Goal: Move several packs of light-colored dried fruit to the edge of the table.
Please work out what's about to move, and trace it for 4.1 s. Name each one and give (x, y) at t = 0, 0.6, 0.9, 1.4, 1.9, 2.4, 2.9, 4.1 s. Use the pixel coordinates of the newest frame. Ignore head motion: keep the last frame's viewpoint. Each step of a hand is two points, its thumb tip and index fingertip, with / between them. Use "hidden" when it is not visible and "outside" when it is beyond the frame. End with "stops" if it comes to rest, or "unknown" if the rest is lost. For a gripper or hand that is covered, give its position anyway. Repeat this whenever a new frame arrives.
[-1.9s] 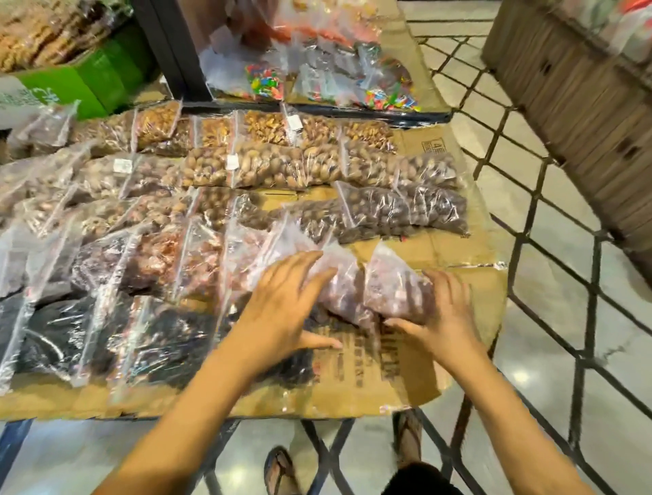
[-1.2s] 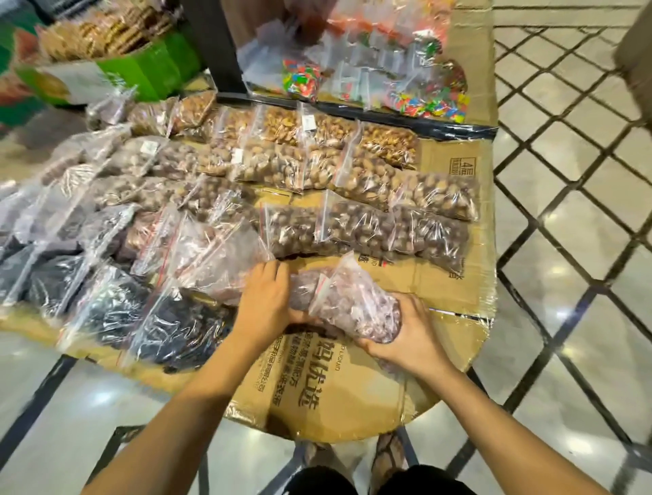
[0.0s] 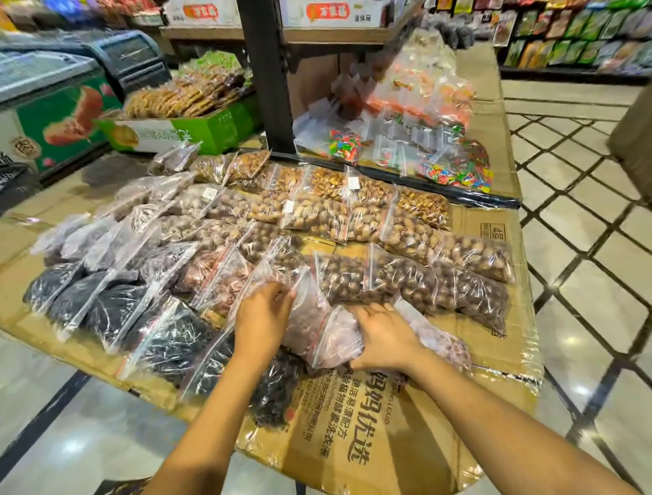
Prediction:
bag of pale pink dried fruit: (440, 342) (440, 342) (440, 342) (440, 342) (414, 337) (419, 339) (441, 335) (397, 341)
bag of pale pink dried fruit: (341, 337) (368, 328) (346, 331) (341, 332) (348, 335) (370, 342) (369, 337) (332, 317)
bag of pale pink dried fruit: (306, 314) (320, 317) (299, 312) (295, 312) (294, 308) stops
left hand: (292, 291)/(288, 291) (304, 288)/(305, 296) (265, 282)/(241, 264) (260, 269)/(255, 272) (293, 309)/(275, 295) (341, 368)/(356, 312) (369, 325)/(315, 296) (356, 319)/(357, 325)
right hand: (345, 363)/(352, 308) (352, 354)/(372, 309) (339, 362)/(363, 295) (334, 363)/(361, 298) (380, 369)/(415, 303) (416, 367)/(428, 316) (444, 367)/(443, 324) (409, 386)/(416, 323)

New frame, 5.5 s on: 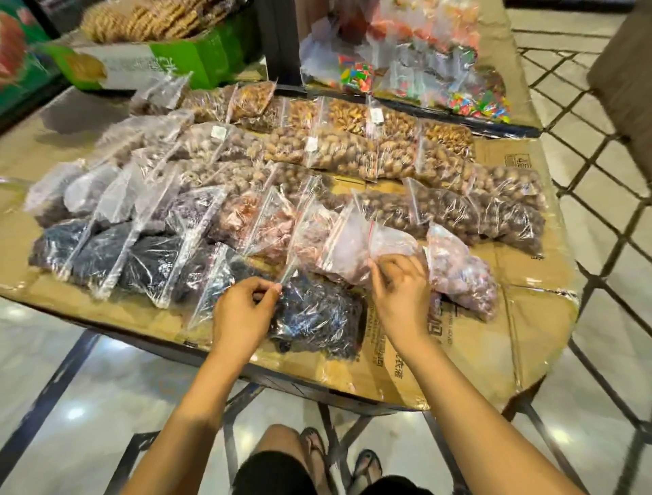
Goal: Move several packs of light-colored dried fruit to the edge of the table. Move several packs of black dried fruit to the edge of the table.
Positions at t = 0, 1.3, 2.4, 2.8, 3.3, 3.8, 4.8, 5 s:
bag of black dried fruit: (226, 284) (240, 291) (242, 301) stops
bag of black dried fruit: (59, 247) (59, 247) (85, 256) (91, 260) (78, 261) (65, 261) stops
bag of black dried fruit: (105, 257) (105, 257) (118, 259) (105, 250) (122, 254) (114, 262) stops
bag of greyish dried fruit: (51, 194) (51, 194) (51, 194) (51, 194) (51, 194) (62, 197) (68, 208) (43, 197)
left hand: (278, 283)/(279, 292) (243, 332)/(244, 266) (34, 272)/(77, 228) (35, 275)/(63, 233) (11, 271)/(42, 217) (11, 205)/(73, 172) (19, 215)/(69, 169) outside/(54, 141)
right hand: (372, 263)/(375, 266) (296, 303)/(363, 306) (120, 254)/(135, 265) (118, 242)/(101, 246) (116, 244)/(128, 246) (78, 175)/(98, 182) (83, 173)/(86, 180) (78, 156)/(82, 161)

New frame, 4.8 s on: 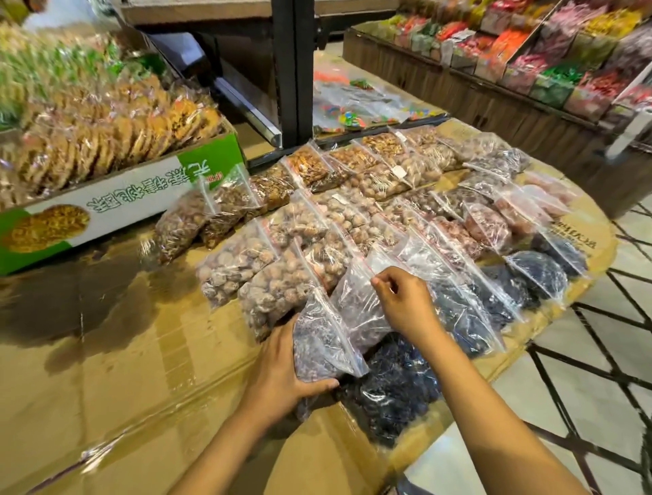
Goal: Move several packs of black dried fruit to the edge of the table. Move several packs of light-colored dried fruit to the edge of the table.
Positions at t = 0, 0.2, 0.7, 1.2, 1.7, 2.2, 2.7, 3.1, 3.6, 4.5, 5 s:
bag of reddish dried fruit: (488, 227) (488, 227) (488, 227) (488, 227) (488, 227) (488, 227) (488, 227) (473, 234) (480, 231) (491, 227) (491, 227)
bag of greyish dried fruit: (324, 349) (318, 351) (304, 352) stops
bag of greyish dried fruit: (397, 270) (397, 270) (397, 270) (397, 276) (383, 287) (384, 291) (369, 296) (369, 296) (369, 296) (369, 296) hidden
left hand: (341, 380)/(298, 307) (305, 340)/(263, 290) (280, 311)/(250, 275) (281, 302)/(251, 271) (425, 316)/(354, 261) (430, 311)/(369, 257) (462, 283)/(395, 239) (530, 228)/(463, 199) (562, 216)/(529, 181) (572, 215)/(532, 183) (460, 193)/(407, 179)
right hand: (372, 279)/(373, 286) (363, 265)/(368, 267) (314, 262)/(309, 269) (393, 260)/(407, 248) (411, 280)/(411, 283) (465, 264)/(467, 251) (452, 256)/(459, 252) (501, 202)/(494, 193) (547, 187)/(551, 181) (553, 192)/(555, 183) (536, 184)/(542, 176)

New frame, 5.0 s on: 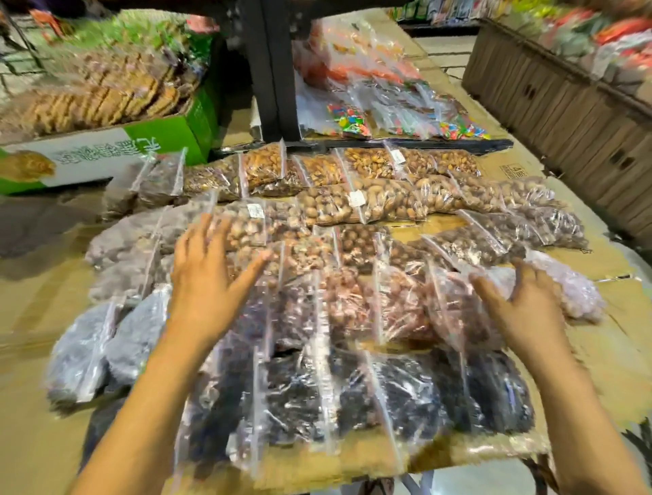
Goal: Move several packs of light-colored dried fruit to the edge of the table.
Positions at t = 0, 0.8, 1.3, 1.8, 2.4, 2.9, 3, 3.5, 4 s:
bag of round beige dried fruit: (122, 278) (122, 278) (122, 278) (122, 278) (125, 285) (138, 275) (155, 277) (146, 284) (146, 284)
bag of round beige dried fruit: (183, 269) (183, 269) (183, 269) (183, 269) (184, 265) (197, 256) (200, 258) (204, 269) (204, 269)
bag of round beige dried fruit: (124, 240) (136, 233) (137, 212) (136, 217) (53, 226) (53, 226) (53, 226) (102, 223) (115, 211)
bag of round beige dried fruit: (184, 223) (182, 221) (204, 219) (185, 216) (179, 218) (179, 218) (179, 218) (180, 217) (202, 213)
left hand: (267, 252)/(229, 213) (127, 258)/(134, 219) (142, 242)/(142, 209) (144, 245)/(125, 206) (87, 292)/(119, 246) (109, 295)/(125, 243) (122, 300)/(144, 247) (115, 245)/(118, 206) (124, 230)/(131, 209)
right hand: (471, 275)/(512, 266) (195, 220)/(210, 220) (200, 218)/(227, 213) (185, 227)/(215, 218) (185, 271)/(171, 272) (192, 250)/(191, 246) (192, 253)/(191, 251) (188, 218)/(210, 213) (207, 207)/(205, 216)

